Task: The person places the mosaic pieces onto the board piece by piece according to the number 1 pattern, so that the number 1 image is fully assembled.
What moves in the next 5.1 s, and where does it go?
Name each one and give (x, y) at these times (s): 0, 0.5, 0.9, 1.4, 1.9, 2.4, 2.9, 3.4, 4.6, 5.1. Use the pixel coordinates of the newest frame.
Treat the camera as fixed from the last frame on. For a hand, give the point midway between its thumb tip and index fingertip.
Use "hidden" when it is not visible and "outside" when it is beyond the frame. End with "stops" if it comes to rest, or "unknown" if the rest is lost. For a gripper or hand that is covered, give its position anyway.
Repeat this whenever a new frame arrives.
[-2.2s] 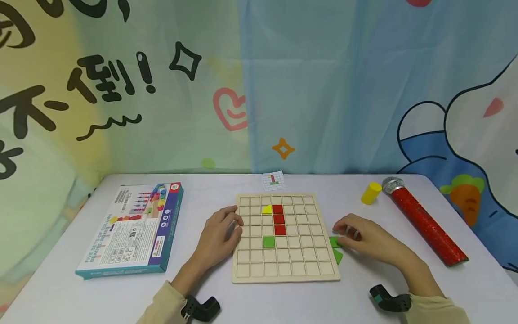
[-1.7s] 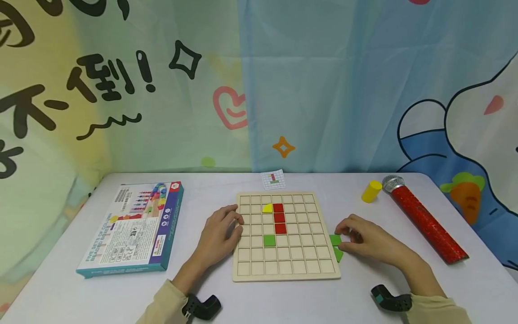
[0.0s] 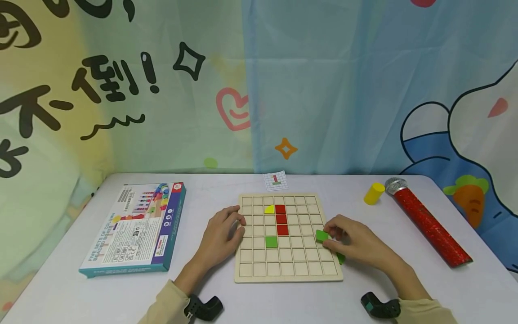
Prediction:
green square mosaic tile: (322, 236) (311, 235) (304, 236) (296, 240) (288, 241) (284, 241) stops
green square mosaic tile: (342, 258) (342, 258) hidden hidden hidden hidden hidden hidden (342, 255) (344, 242)
right hand: (328, 236) (319, 236) (312, 237) (303, 240) (296, 239) (293, 240) (292, 240) (293, 239) (337, 237) (348, 237)

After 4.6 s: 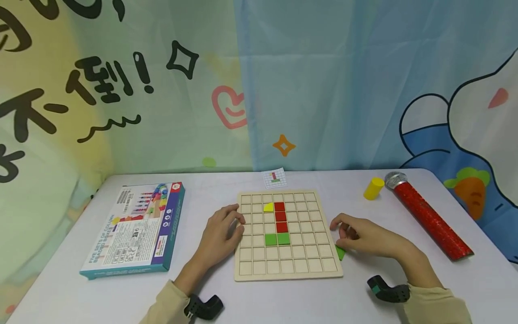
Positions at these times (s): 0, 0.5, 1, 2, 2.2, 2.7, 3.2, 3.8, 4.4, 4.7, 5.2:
green square mosaic tile: (341, 252) (343, 239) (343, 238) (338, 231) (336, 231) (328, 230) (322, 230) (316, 233) (306, 236) (302, 237) (298, 237)
right hand: (336, 234) (348, 234) (348, 240) (344, 232) (341, 231) (333, 230) (327, 230) (322, 233) (312, 234) (308, 235) (304, 236)

